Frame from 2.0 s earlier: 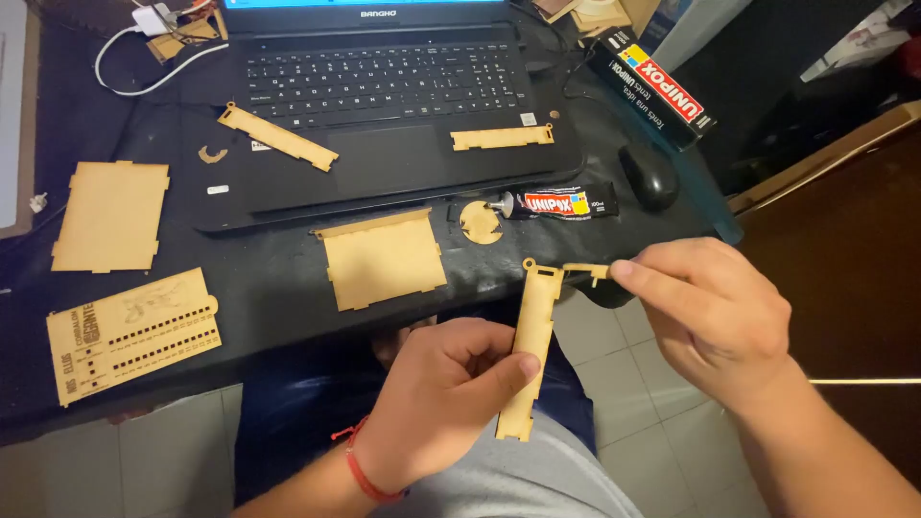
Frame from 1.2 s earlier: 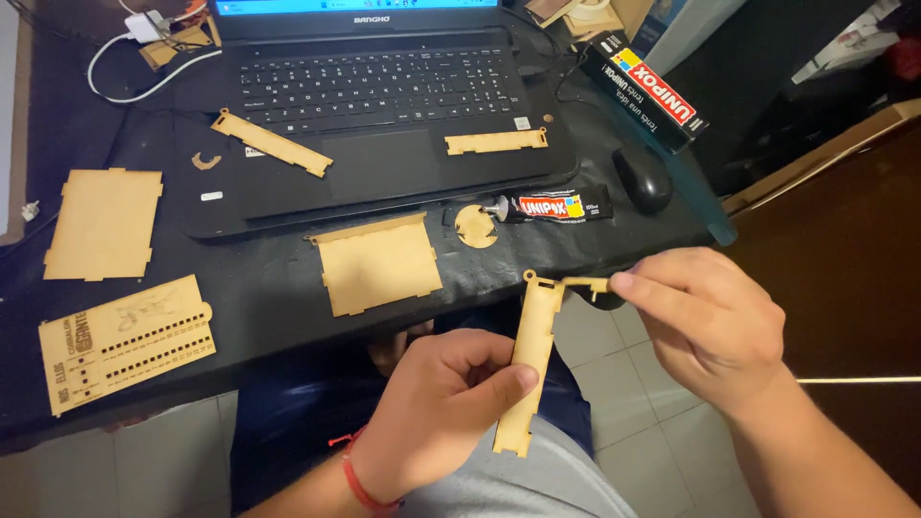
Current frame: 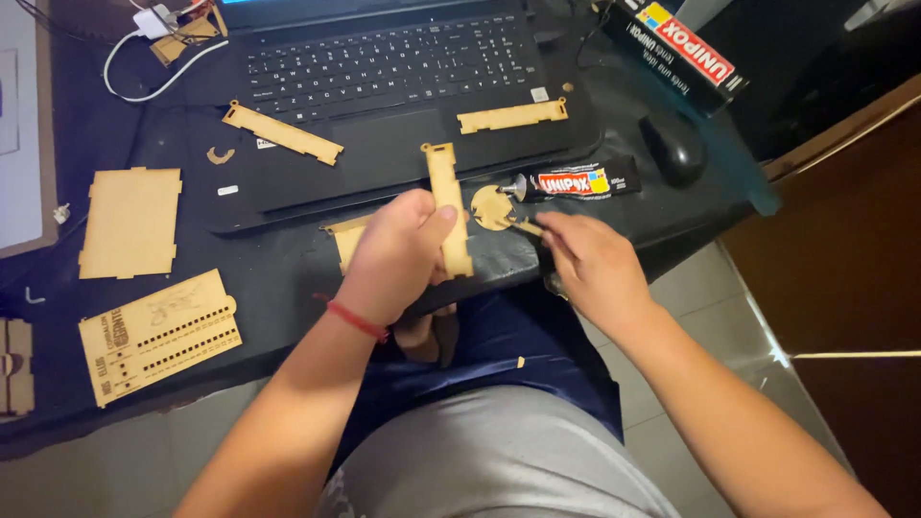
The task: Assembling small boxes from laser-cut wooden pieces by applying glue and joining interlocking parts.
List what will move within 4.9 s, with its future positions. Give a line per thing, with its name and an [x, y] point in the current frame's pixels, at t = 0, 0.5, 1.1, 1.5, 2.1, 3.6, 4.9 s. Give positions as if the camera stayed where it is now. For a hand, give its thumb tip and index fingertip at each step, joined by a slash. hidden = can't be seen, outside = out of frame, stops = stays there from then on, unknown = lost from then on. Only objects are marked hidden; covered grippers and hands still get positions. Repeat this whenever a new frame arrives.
long wooden strip with ring tab: [448, 210] [474, 193] [484, 193] [484, 196] [484, 198] [536, 224] [559, 254]
small notched wooden glue stick: [528, 227] [504, 206] [508, 200] [501, 202] [492, 211] [565, 252] [600, 246]
left hand: [450, 211]/[451, 229] [467, 195]/[460, 214] [477, 202]/[467, 218] [476, 199]/[470, 216] [475, 195]/[453, 215] [530, 239]/[542, 239] [537, 268]/[549, 312]
right hand: [547, 231]/[540, 217] [527, 220]/[522, 211] [526, 224]/[521, 207] [525, 219]/[513, 205] [529, 232]/[506, 218] [588, 268]/[590, 256] [660, 241]/[628, 240]

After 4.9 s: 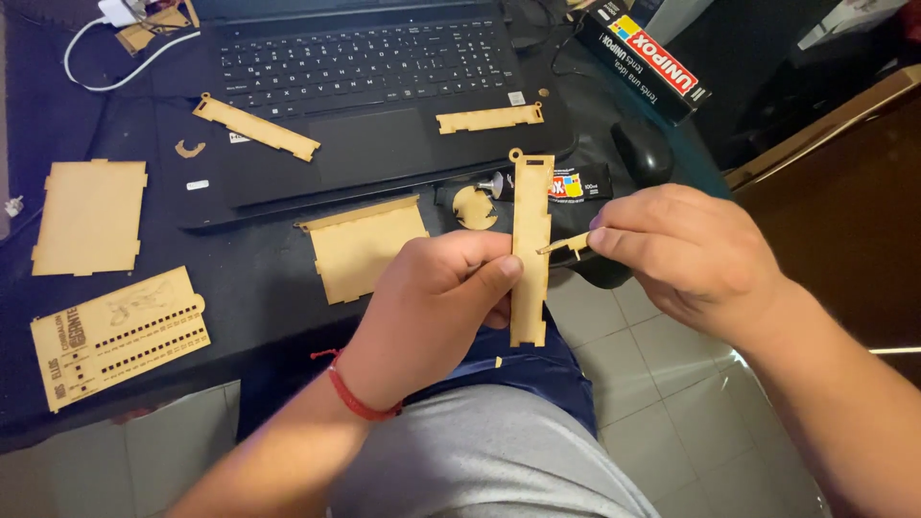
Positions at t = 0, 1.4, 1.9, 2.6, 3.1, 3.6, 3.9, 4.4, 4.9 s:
long wooden strip with ring tab: [531, 250] [539, 270] [540, 271] [550, 299] [552, 306] [551, 311] [560, 322] [560, 337] [558, 345]
small notched wooden glue stick: [570, 243] [582, 242] [580, 289] [580, 253] [587, 260] [604, 271] [583, 271] [587, 287] [598, 294]
left hand: [510, 264]/[521, 307] [519, 279]/[544, 304] [519, 283]/[521, 327] [530, 301]/[522, 346] [535, 303]/[547, 342] [534, 313]/[543, 351] [544, 324]/[540, 369] [544, 337]/[534, 381] [548, 337]/[556, 371]
right hand: [626, 238]/[597, 237] [634, 247]/[608, 245] [632, 293]/[611, 280] [626, 265]/[607, 259] [634, 265]/[614, 270] [649, 281]/[629, 277] [617, 277]/[610, 269] [636, 288]/[618, 281] [646, 300]/[626, 292]

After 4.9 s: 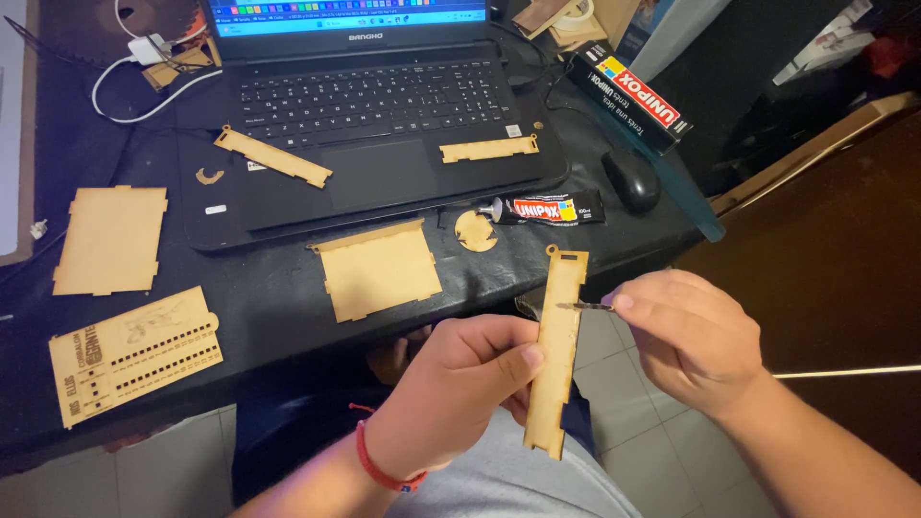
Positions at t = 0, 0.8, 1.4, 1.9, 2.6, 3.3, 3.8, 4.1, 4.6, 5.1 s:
long wooden strip with ring tab: [555, 354] [549, 332] [547, 324] [547, 323] [543, 320] [532, 309] [528, 309] [523, 306] [517, 305] [514, 298]
small notched wooden glue stick: [591, 307] [607, 305] [601, 312] [594, 326] [586, 327] [579, 339] [578, 302] [573, 343] [581, 347] [548, 363]
left hand: [546, 347]/[554, 378] [527, 346]/[527, 385] [525, 340]/[510, 374] [526, 341]/[514, 376] [523, 339]/[524, 366] [511, 325]/[503, 367] [508, 320]/[490, 367] [510, 317]/[480, 362] [504, 317]/[463, 358] [501, 312]/[485, 360]
right hand: [636, 312]/[617, 304] [635, 309]/[629, 302] [629, 320]/[621, 310] [626, 329]/[610, 322] [621, 325]/[604, 321] [606, 340]/[595, 335] [620, 298]/[602, 301] [607, 340]/[594, 338] [638, 336]/[605, 347] [588, 368]/[573, 361]

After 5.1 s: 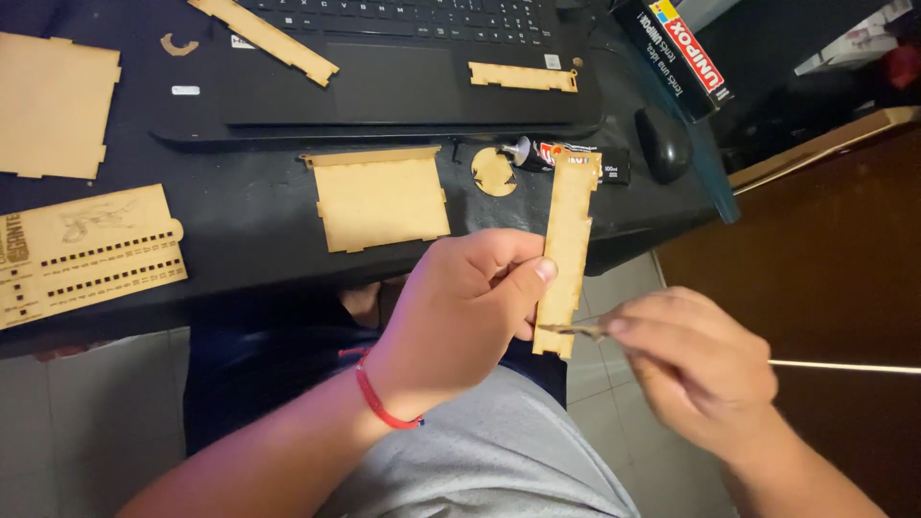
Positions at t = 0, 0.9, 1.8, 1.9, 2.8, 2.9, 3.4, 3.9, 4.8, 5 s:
long wooden strip with ring tab: [566, 253] [564, 248] [436, 168] [436, 173] [462, 166] [458, 160] [460, 158] [446, 166] [444, 182] [446, 188]
small notched wooden glue stick: [580, 329] [585, 352] [608, 173] [576, 160] [562, 189] [564, 190] [557, 179] [507, 176] [530, 203] [539, 193]
left hand: [545, 267]/[524, 319] [541, 263]/[534, 316] [424, 190]/[446, 222] [427, 189]/[445, 222] [454, 167]/[467, 182] [448, 166]/[459, 181] [448, 162]/[453, 174] [439, 172]/[445, 186] [433, 188]/[445, 204] [436, 194]/[444, 212]
right hand: [624, 340]/[611, 331] [641, 360]/[612, 355] [628, 169]/[608, 173] [595, 159]/[579, 159] [579, 181]/[569, 190] [581, 181]/[570, 190] [576, 181]/[568, 176] [520, 193]/[518, 184] [552, 218]/[544, 207] [556, 212]/[552, 200]

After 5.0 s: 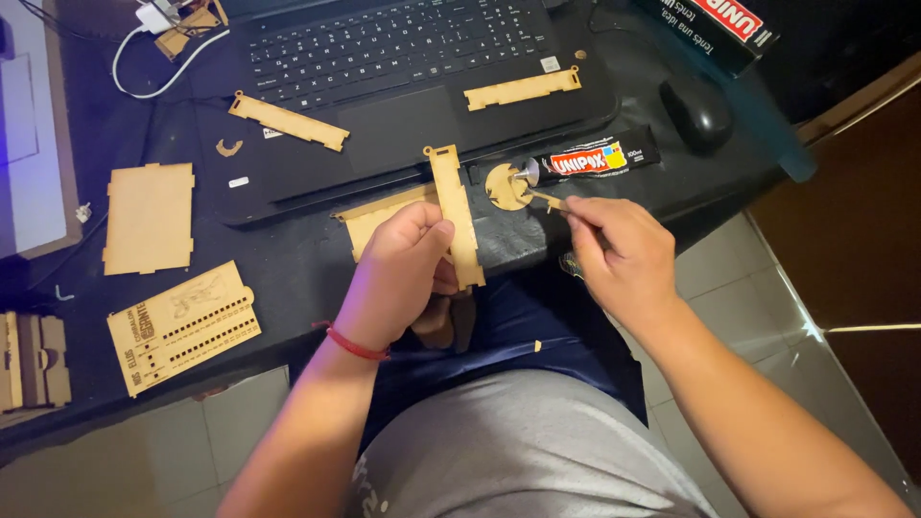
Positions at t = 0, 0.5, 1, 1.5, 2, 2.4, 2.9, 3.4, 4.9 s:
long wooden strip with ring tab: [456, 217] [453, 220] [451, 225] [465, 227] [477, 204] [474, 205] [469, 200] [487, 203] [521, 220]
small notched wooden glue stick: [551, 201] [525, 185] [525, 184] [568, 138] [588, 201] [620, 149] [591, 217] [564, 283] [575, 282]
left hand: [447, 225]/[459, 240] [442, 229]/[455, 241] [441, 236]/[454, 247] [454, 237]/[463, 247] [460, 225]/[465, 254] [458, 226]/[461, 256] [454, 222]/[465, 239] [469, 226]/[477, 258] [505, 237]/[518, 253]
right hand: [573, 217]/[566, 206] [547, 205]/[538, 202] [548, 206]/[536, 201] [591, 163]/[581, 162] [618, 218]/[624, 214] [655, 160]/[641, 153] outside [601, 278]/[588, 275] [602, 269]/[586, 275]

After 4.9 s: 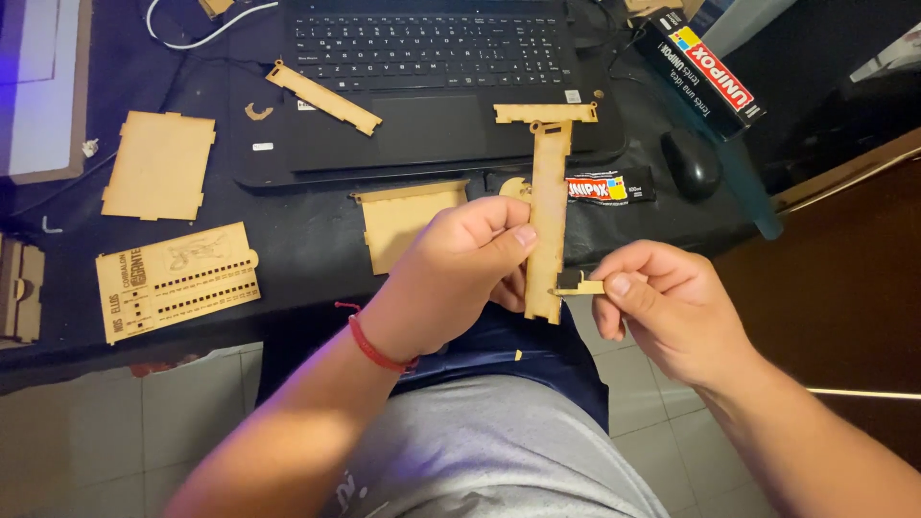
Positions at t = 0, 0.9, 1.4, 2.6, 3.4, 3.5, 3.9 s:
long wooden strip with ring tab: [547, 222] [561, 245] [560, 239] [561, 253] [552, 250] [504, 214] [451, 198]
small notched wooden glue stick: [583, 288] [594, 295] [607, 297] [611, 274] [627, 229] [624, 209] [547, 212]
left hand: [530, 235]/[539, 252] [548, 250]/[549, 278] [540, 250]/[536, 279] [536, 265]/[516, 302] [526, 264]/[537, 288] [482, 230]/[502, 244] [432, 216]/[450, 233]
right hand: [610, 278]/[593, 283] [626, 297]/[613, 288] [646, 306]/[642, 296] [655, 288]/[651, 282] [670, 241]/[663, 243] [656, 224]/[653, 218] [564, 225]/[563, 218]

